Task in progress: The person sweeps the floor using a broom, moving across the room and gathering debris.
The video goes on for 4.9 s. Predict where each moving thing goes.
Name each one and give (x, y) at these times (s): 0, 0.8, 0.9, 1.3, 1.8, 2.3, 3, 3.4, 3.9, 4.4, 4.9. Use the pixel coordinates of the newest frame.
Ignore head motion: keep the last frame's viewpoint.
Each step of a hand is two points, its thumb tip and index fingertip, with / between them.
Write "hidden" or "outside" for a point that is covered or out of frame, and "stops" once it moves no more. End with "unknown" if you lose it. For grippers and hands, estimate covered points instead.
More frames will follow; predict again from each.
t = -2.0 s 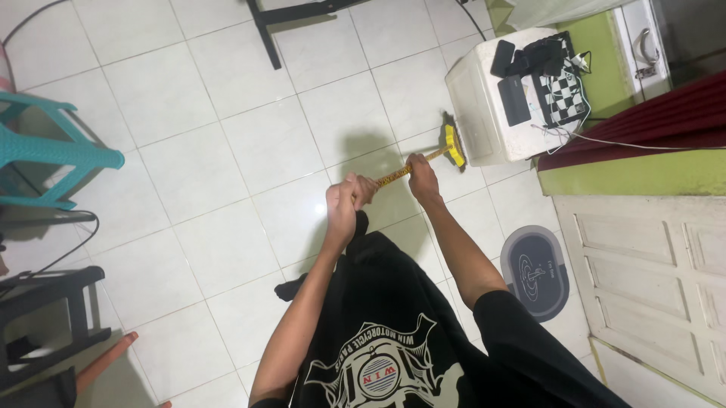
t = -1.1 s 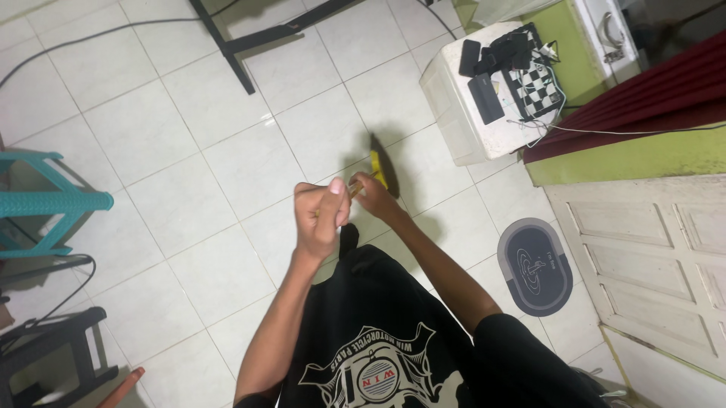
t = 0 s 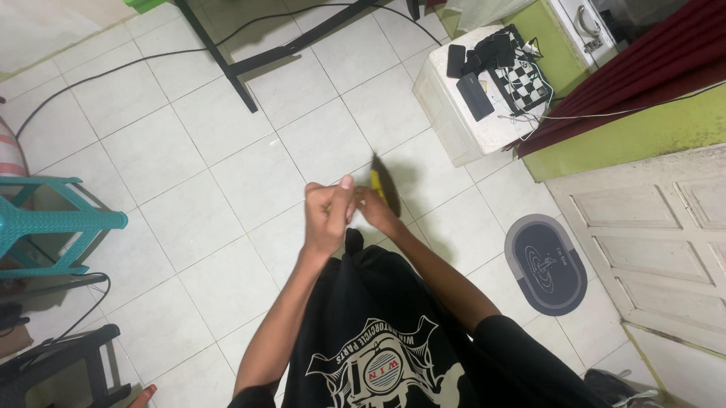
yellow broom with leopard-print handle: (365, 197) (406, 282) (428, 283) (497, 246) (545, 210) (521, 204) (442, 154) (404, 129) (394, 129) (362, 123) (354, 121)
left hand: (345, 179)/(344, 222) (338, 314)/(339, 350) (366, 317)/(365, 350) (467, 266)/(460, 295) (535, 223)/(538, 250) (567, 187)/(557, 226) (439, 95)/(420, 132) (405, 76)/(380, 110) (353, 90)/(349, 126) (338, 54)/(337, 104) (292, 83)/(306, 125)
right hand: (353, 203)/(351, 194) (403, 267)/(406, 260) (421, 266)/(424, 261) (481, 237)/(484, 232) (521, 208)/(520, 202) (483, 210)/(479, 208) (428, 174)/(433, 171) (384, 151)/(383, 155) (389, 150)/(392, 143) (357, 146)/(359, 140) (359, 140)/(358, 128)

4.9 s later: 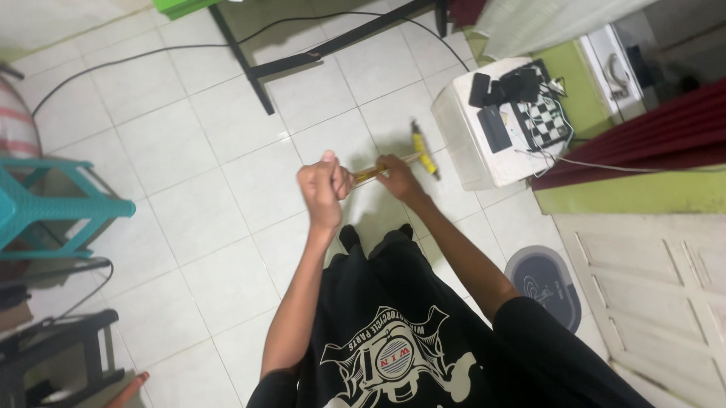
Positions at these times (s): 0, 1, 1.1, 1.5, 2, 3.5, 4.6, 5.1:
yellow broom with leopard-print handle: (377, 171) (331, 140) (343, 122) (404, 46) (368, 77) (248, 215) (172, 203) (127, 96)
left hand: (326, 154)/(334, 192) (270, 121)/(292, 167) (289, 107)/(311, 150) (370, 40)/(388, 64) (343, 17)/(372, 53) (161, 283)/(218, 282) (118, 278)/(166, 265) (74, 137)/(109, 127)
right hand: (377, 176)/(377, 165) (332, 156)/(332, 151) (344, 140)/(343, 134) (402, 59)/(397, 54) (365, 116)/(360, 117) (275, 214)/(271, 212) (197, 201)/(202, 190) (158, 107)/(161, 99)

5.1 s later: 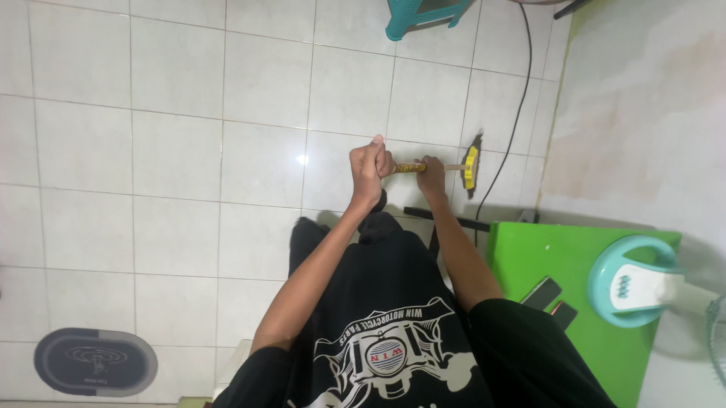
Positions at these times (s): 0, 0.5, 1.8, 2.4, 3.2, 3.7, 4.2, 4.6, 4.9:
yellow broom with leopard-print handle: (420, 168) (451, 164) (410, 154) (549, 76) (556, 28) (533, 30) (496, 61) (495, 55) (478, 80)
left hand: (376, 138)/(371, 170) (427, 133)/(415, 164) (398, 143)/(394, 199) (561, 44)/(546, 81) outside/(611, 14) outside/(612, 18) outside/(522, 43) outside/(577, 40) (567, 9)/(557, 80)
right hand: (417, 162)/(423, 169) (442, 163)/(447, 163) (390, 142)/(397, 148) (515, 82)/(522, 87) (504, 56)/(498, 62) (474, 57)/(468, 75) (460, 83)/(456, 86) (460, 80)/(442, 85) (426, 106)/(427, 115)

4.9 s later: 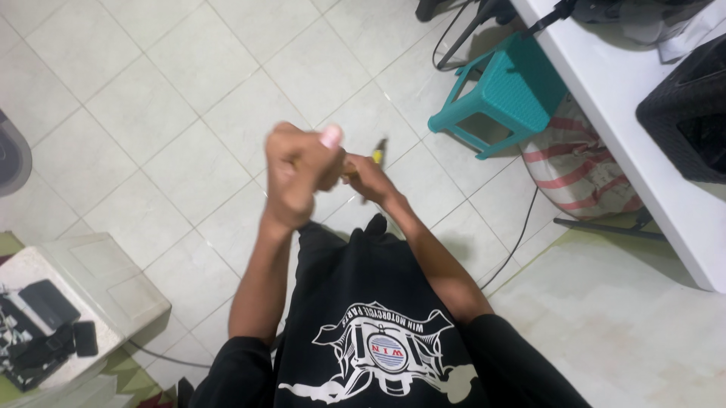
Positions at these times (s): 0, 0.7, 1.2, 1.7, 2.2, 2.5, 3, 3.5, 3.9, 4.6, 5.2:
yellow broom with leopard-print handle: (352, 170) (435, 205) (436, 185) (429, 188) (397, 184) (362, 132) (356, 76) (361, 61) (347, 40) (358, 92) (438, 153)
left hand: (329, 133)/(315, 188) (411, 177)/(394, 205) (415, 163)/(400, 204) (401, 183)/(401, 222) (368, 183)/(347, 210) (323, 142)/(303, 164) (298, 64)/(296, 103) (308, 39)/(302, 79) (308, 0)/(296, 47) (296, 12)/(282, 54) (395, 111)/(376, 145)
right hand: (341, 169)/(340, 177) (429, 198)/(435, 200) (421, 179)/(424, 181) (419, 187)/(412, 183) (376, 183)/(380, 185) (348, 138)/(356, 141) (360, 89)/(366, 91) (364, 80)/(371, 83) (347, 63)/(353, 66) (362, 114)/(370, 121) (435, 166)/(442, 170)

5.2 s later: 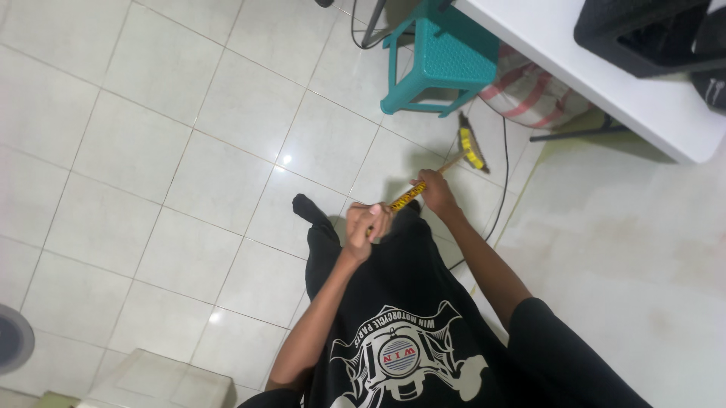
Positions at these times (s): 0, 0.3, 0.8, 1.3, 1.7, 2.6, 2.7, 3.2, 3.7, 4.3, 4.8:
yellow broom with leopard-print handle: (419, 188) (483, 180) (542, 188) (576, 231) (575, 276) (634, 286) (641, 294) (629, 281) (646, 277) (638, 275) (609, 290)
left hand: (373, 203)/(368, 236) (475, 205)/(470, 235) (577, 239)/(579, 257) (631, 289)/(630, 305) (664, 354)/(649, 368) outside/(711, 345) outside/(713, 346) outside/(707, 329) outside/(722, 307) outside outside
right hand: (416, 182)/(423, 184) (462, 167)/(473, 167) (502, 178)/(510, 175) (530, 206)/(531, 208) (511, 253)/(507, 253) (562, 257)/(558, 253) (567, 264)/(560, 256) (555, 249)/(549, 240) (574, 253)/(563, 243) (577, 241)/(562, 240) (562, 258)/(554, 258)

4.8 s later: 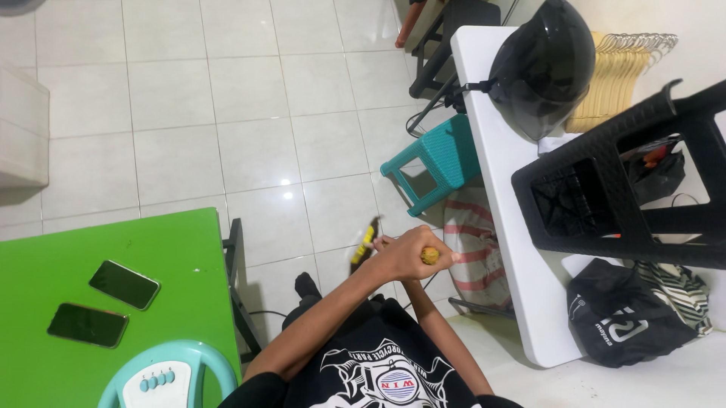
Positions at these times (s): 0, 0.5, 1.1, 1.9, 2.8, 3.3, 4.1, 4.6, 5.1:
yellow broom with leopard-print handle: (382, 247) (360, 219) (348, 178) (329, 36) outside outside outside (266, 22) (273, 15)
left hand: (458, 259)/(437, 270) (410, 226)/(382, 231) (375, 118)/(350, 137) outside outside outside outside outside outside
right hand: (379, 241)/(374, 244) (376, 215)/(370, 215) (345, 191)/(348, 179) (326, 73)/(328, 81) outside/(299, 0) (331, 41)/(332, 43) outside/(261, 2) (271, 71)/(271, 80) (282, 61)/(280, 68)

